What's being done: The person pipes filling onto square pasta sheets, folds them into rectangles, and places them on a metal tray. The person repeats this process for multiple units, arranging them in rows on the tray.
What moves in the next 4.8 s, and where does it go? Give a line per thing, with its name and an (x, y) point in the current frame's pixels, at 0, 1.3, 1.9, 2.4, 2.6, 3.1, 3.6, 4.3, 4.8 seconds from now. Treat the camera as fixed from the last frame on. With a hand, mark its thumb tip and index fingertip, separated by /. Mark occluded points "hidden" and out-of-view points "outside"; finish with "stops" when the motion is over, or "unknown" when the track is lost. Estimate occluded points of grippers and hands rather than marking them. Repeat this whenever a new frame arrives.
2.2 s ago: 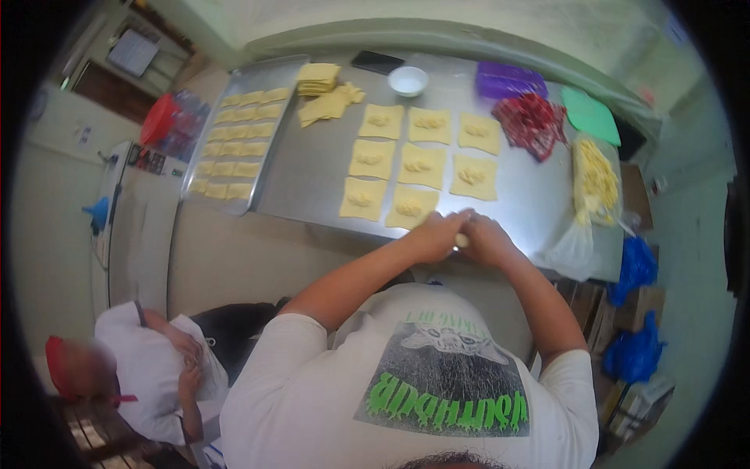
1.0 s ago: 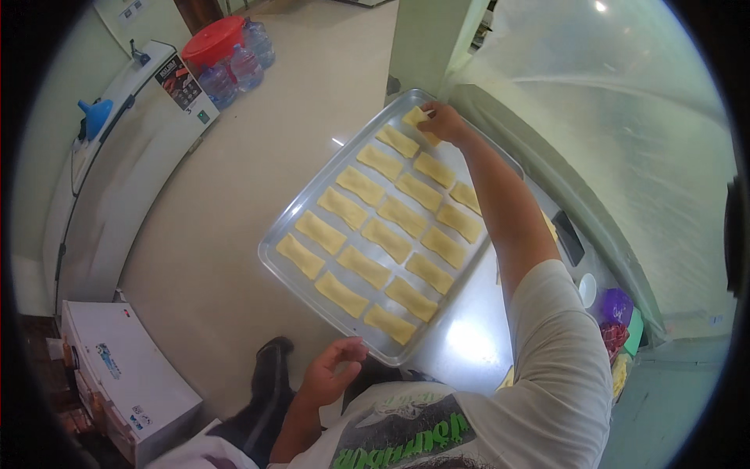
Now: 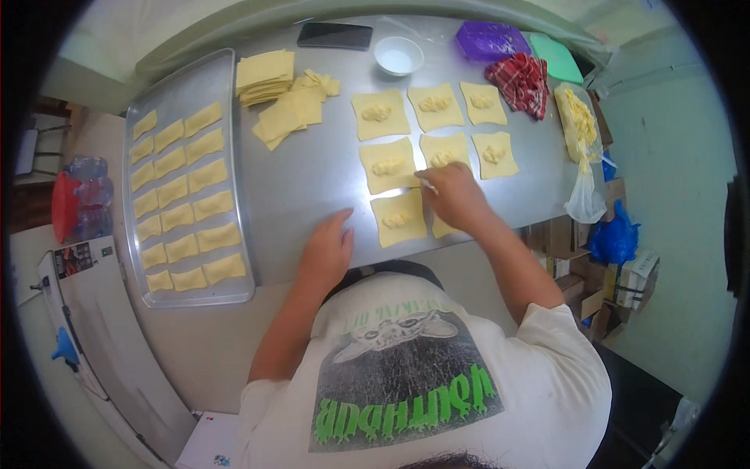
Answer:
left hand: (347, 235)/(344, 213) (388, 216)/(388, 208) (387, 252)/(395, 237) (394, 268)/(394, 241) (394, 270)/(399, 244) (402, 268)/(380, 227) (402, 267)/(377, 226) (382, 253)/(360, 219) (341, 271)/(302, 246)
right hand: (427, 190)/(420, 177) (411, 213)/(409, 207) (419, 248)/(411, 236) (412, 262)/(407, 237) (413, 264)/(407, 241) (401, 267)/(410, 219) (406, 266)/(418, 215) (409, 242)/(412, 195) (402, 235)/(384, 220)

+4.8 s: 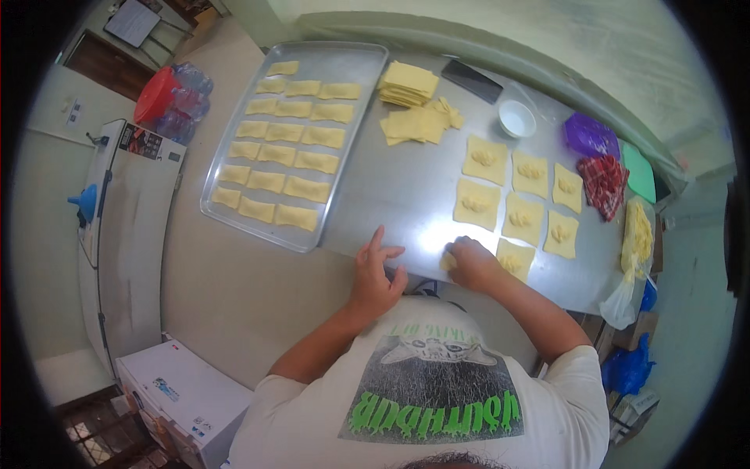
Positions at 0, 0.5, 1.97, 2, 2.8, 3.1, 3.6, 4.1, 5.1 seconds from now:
filled yellow dough sheet: (451, 259) (396, 159) (314, 66) stops
filled yellow dough sheet: (514, 260) (514, 260) (514, 260) (514, 260) (510, 264) (511, 271) (511, 272) (506, 273) (502, 273)
left hand: (398, 269)/(380, 230) (309, 249)/(302, 225) (442, 252)/(452, 240) (456, 253)/(468, 242) (494, 245)/(502, 237) (493, 250)/(503, 245) (484, 281)/(498, 276) (476, 294)/(493, 281) (477, 305)/(489, 262)
right hand: (458, 267)/(448, 249) (400, 168)/(398, 160) (538, 245)/(536, 235) (536, 253)/(534, 242) (523, 254)/(528, 243) (522, 262)/(519, 249) (513, 294)/(512, 284) (500, 305)/(507, 286) (487, 306)/(513, 274)

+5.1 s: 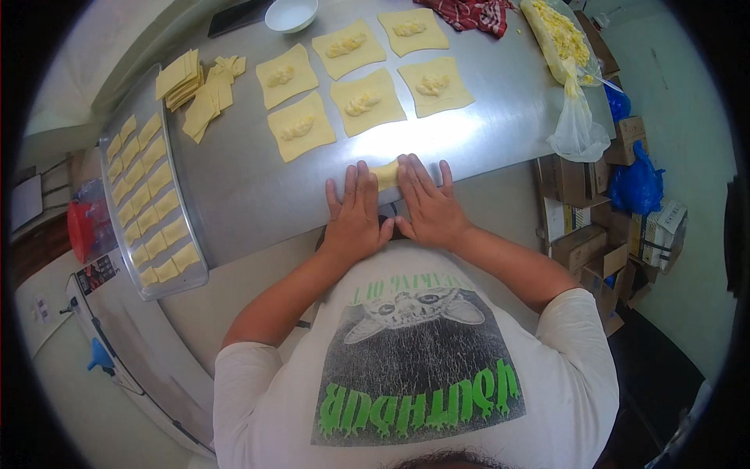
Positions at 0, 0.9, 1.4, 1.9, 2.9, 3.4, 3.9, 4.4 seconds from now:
filled yellow dough sheet: (387, 176) (390, 174) (391, 174) (383, 172) (390, 179) (266, 165) (199, 185) (171, 149)
left hand: (389, 222)/(365, 173) (378, 223)/(384, 198) (376, 226)/(384, 202) (383, 223)/(363, 173) (282, 239)/(256, 216) (202, 238)/(178, 228) (181, 182)/(163, 166) (164, 144)/(151, 128)
right hand: (399, 217)/(404, 167) (400, 217)/(396, 189) (405, 223)/(399, 192) (394, 209)/(402, 159) (399, 190)/(383, 169) (273, 182)/(270, 165) (196, 198)/(199, 179) (166, 160)/(171, 144)

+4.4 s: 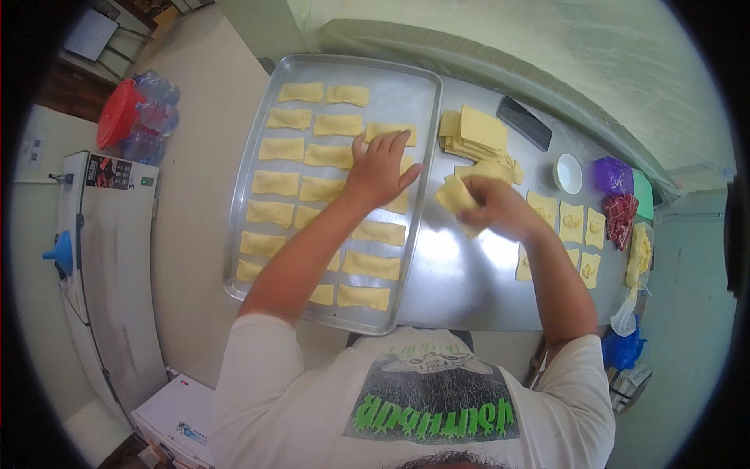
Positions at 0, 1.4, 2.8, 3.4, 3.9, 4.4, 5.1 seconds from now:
filled yellow dough sheet: (459, 202) (398, 105) stops
folded yellow dough parcel: (363, 297) (363, 297) (363, 297) (342, 305) (350, 307) (342, 324) hidden
left hand: (415, 168)/(402, 133) (278, 276)/(273, 256) (272, 286)/(268, 268) (271, 300)/(266, 288) (285, 314)/(279, 301) (316, 292)/(316, 273) (302, 290)/(307, 272)
right hand: (460, 213)/(453, 191) (394, 261)/(387, 227) (410, 201)/(405, 183) (374, 291)/(366, 275) (364, 296)/(358, 278) (365, 311)/(363, 293) (338, 302)/(334, 276)

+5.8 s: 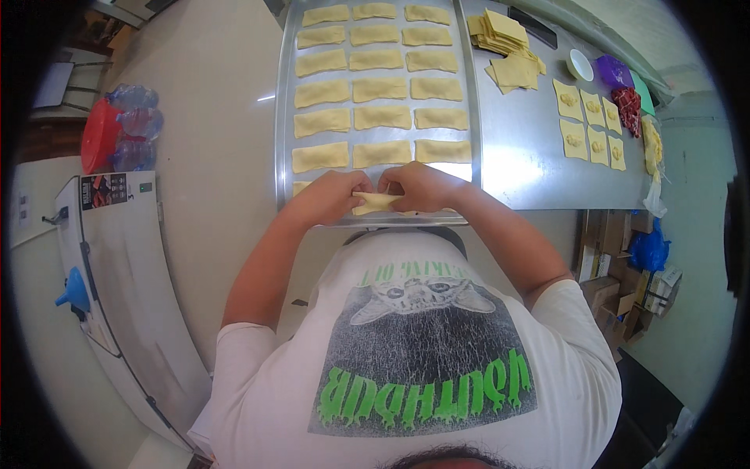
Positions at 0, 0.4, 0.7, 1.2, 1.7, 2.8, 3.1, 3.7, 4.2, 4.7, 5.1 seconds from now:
folded yellow dough parcel: (301, 189) (301, 189) (320, 192) (314, 203) (314, 204) (323, 198) stops
folded yellow dough parcel: (320, 156) (320, 156) (320, 156) (320, 156) (320, 156) (309, 166) (313, 169) (318, 161) stops
folded yellow dough parcel: (382, 154) (382, 154) (382, 154) (382, 154) (382, 154) (382, 154) (382, 154) (375, 156) (377, 167) stops
left hand: (363, 204)/(367, 192) (348, 196)/(352, 184) (304, 199)/(307, 185) (307, 206)/(307, 193) (299, 205)/(305, 197) (298, 169)/(300, 160) (297, 174)/(305, 165) (357, 163)/(365, 146) (362, 170)/(364, 160) (358, 163)/(369, 149) (420, 157)/(427, 142)
right hand: (397, 209)/(390, 196) (394, 200)/(385, 184) (341, 203)/(334, 188) (334, 209)/(331, 197) (338, 207)/(329, 194) (332, 175)/(324, 160) (335, 177)/(323, 165) (401, 160)/(387, 142) (396, 174)/(390, 162) (414, 159)/(404, 141) (457, 156)/(447, 142)

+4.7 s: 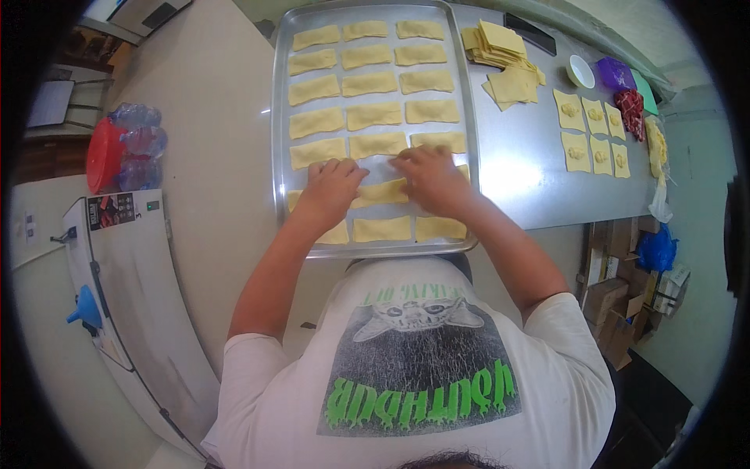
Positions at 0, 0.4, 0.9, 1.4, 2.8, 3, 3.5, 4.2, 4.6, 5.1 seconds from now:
folded yellow dough parcel: (462, 174) (432, 178) (432, 193) (436, 191) (436, 191) (436, 191) (436, 191) hidden hidden hidden
folded yellow dough parcel: (439, 142) (439, 142) (439, 142) (436, 142) hidden (449, 157) stops
folded yellow dough parcel: (377, 144) (377, 144) (377, 144) (377, 144) (381, 144) (373, 145) (371, 161) hidden hidden hidden
folded yellow dough parcel: (318, 152) (318, 152) (318, 152) (318, 152) (318, 152) (318, 152) (318, 152) (318, 151) (308, 157) (307, 168)
left hand: (356, 192)/(366, 177) (417, 182)/(424, 166) (420, 193)/(419, 181) (421, 157)/(428, 140) (354, 146)/(362, 135) (358, 150)/(364, 138) (359, 162)/(362, 150) (306, 158)/(308, 143) (302, 164)/(307, 148) (294, 169)/(301, 160)
right hand: (412, 186)/(400, 168) (455, 179)/(444, 165) (454, 199)/(449, 187) (449, 154)/(442, 135) (408, 153)/(400, 136) (387, 153)/(383, 135) (387, 165)/(382, 148) (338, 161)/(332, 141) (327, 162)/(325, 148) (326, 170)/(322, 157)

